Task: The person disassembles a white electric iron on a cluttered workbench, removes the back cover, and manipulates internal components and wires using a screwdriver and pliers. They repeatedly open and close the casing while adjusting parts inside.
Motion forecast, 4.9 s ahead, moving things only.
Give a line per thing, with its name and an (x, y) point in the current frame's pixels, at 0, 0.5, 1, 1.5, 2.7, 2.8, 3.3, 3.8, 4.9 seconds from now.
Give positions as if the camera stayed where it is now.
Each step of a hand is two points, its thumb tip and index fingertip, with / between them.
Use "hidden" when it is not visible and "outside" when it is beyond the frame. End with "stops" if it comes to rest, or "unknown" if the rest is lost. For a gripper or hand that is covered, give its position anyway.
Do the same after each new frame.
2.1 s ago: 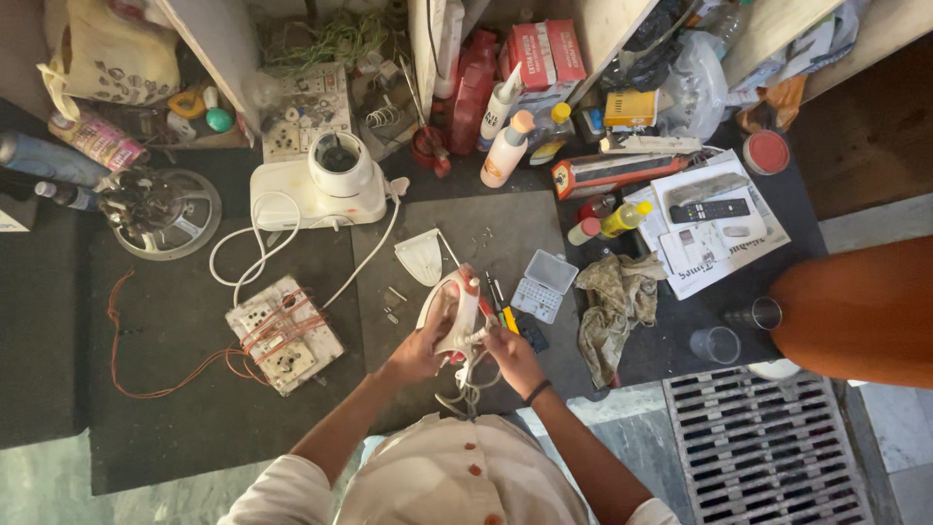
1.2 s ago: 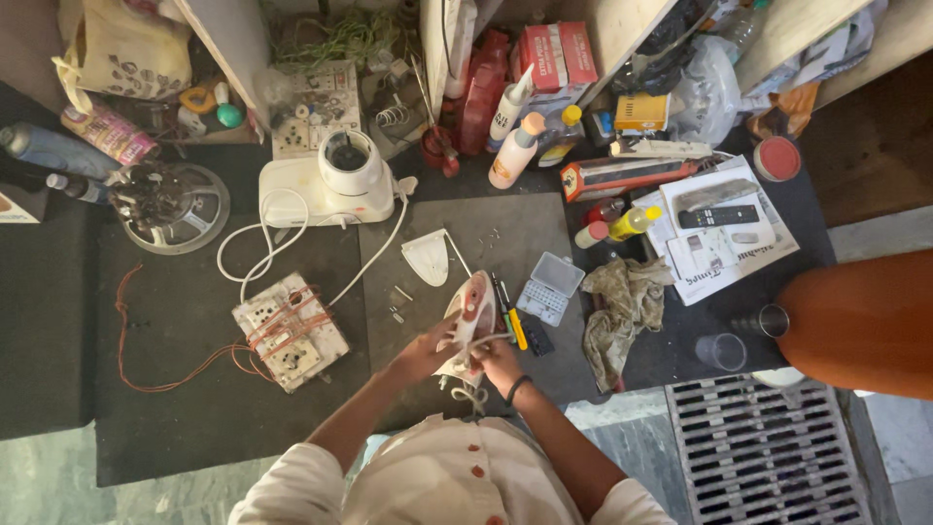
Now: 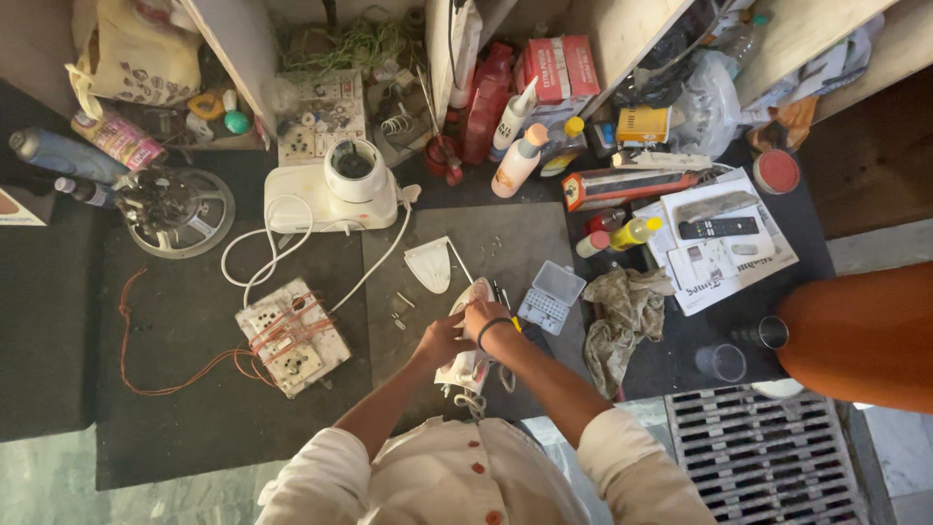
white and pink electric iron: (468, 340) (469, 342) (470, 344) (448, 330) (450, 315) stops
left hand: (476, 346)/(470, 306) (479, 348)/(473, 330) (476, 352)/(475, 334) (472, 336)/(469, 334) (489, 343)/(473, 323) stops
right hand: (473, 321)/(478, 319) (468, 325)/(472, 315) (481, 336)/(479, 324) (474, 325)/(481, 331) (487, 322)/(493, 335) (490, 322)/(499, 334) (490, 314)/(490, 332) (487, 328)/(498, 333) (487, 322)/(492, 340)

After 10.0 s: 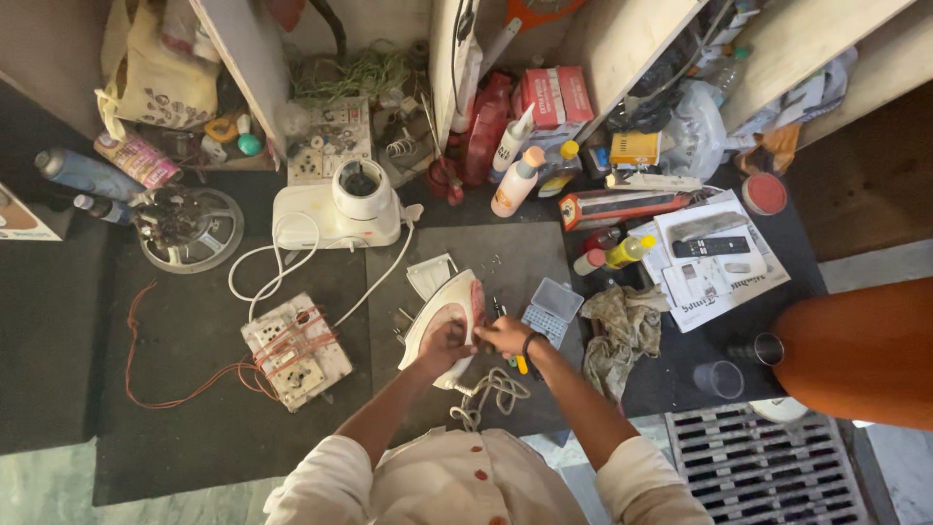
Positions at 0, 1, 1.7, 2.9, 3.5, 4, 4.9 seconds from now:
white and pink electric iron: (443, 327) (447, 329) (460, 329) (459, 354) (455, 360) (462, 346) (465, 352)
left hand: (476, 349)/(470, 332) (481, 351)/(473, 332) (480, 355)/(482, 337) (447, 346)/(433, 327) (442, 358)/(432, 327) (444, 382)/(429, 308) (431, 330)/(445, 347)
right hand: (478, 331)/(486, 346) (481, 330)/(491, 347) (479, 327)/(483, 338) (470, 336)/(477, 309) (463, 344)/(473, 315) (470, 375)/(467, 320) (474, 389)/(450, 378)

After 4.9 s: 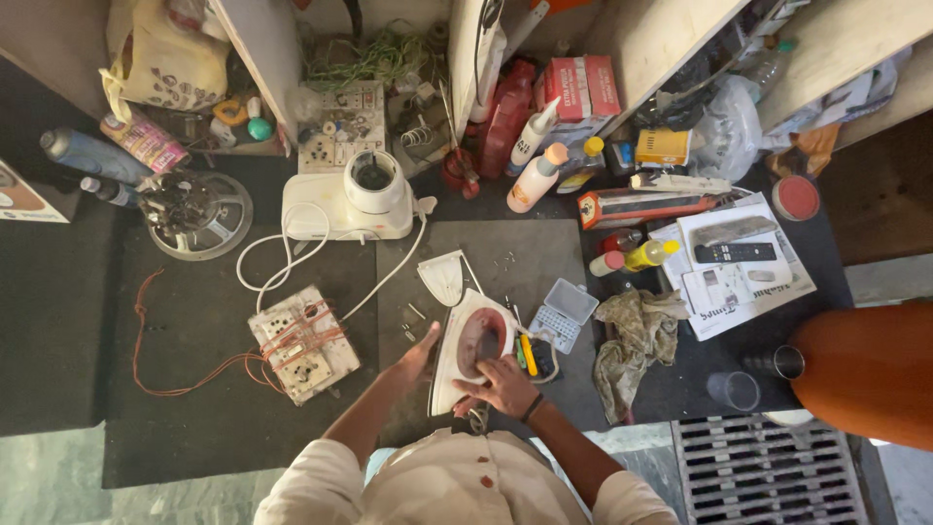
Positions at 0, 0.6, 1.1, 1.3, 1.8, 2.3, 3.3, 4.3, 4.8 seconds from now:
white and pink electric iron: (471, 353) (467, 358) (465, 355) (464, 355) (463, 354) (463, 353) (461, 350) (454, 349) (452, 348)
left hand: (436, 328)/(450, 344) (461, 368)/(437, 321) (471, 386)/(441, 322) (463, 382)/(443, 323) (459, 377)/(444, 320) (468, 376)/(442, 319) (467, 358)/(427, 319) (459, 350)/(413, 333) (455, 347)/(410, 334)
right hand: (478, 393)/(455, 381) (486, 356)/(517, 308) (478, 341)/(487, 305) (480, 342)/(487, 304) (484, 343)/(487, 306) (486, 334)/(480, 320) (467, 354)/(476, 336) (528, 356)/(532, 341) (525, 355)/(532, 338)

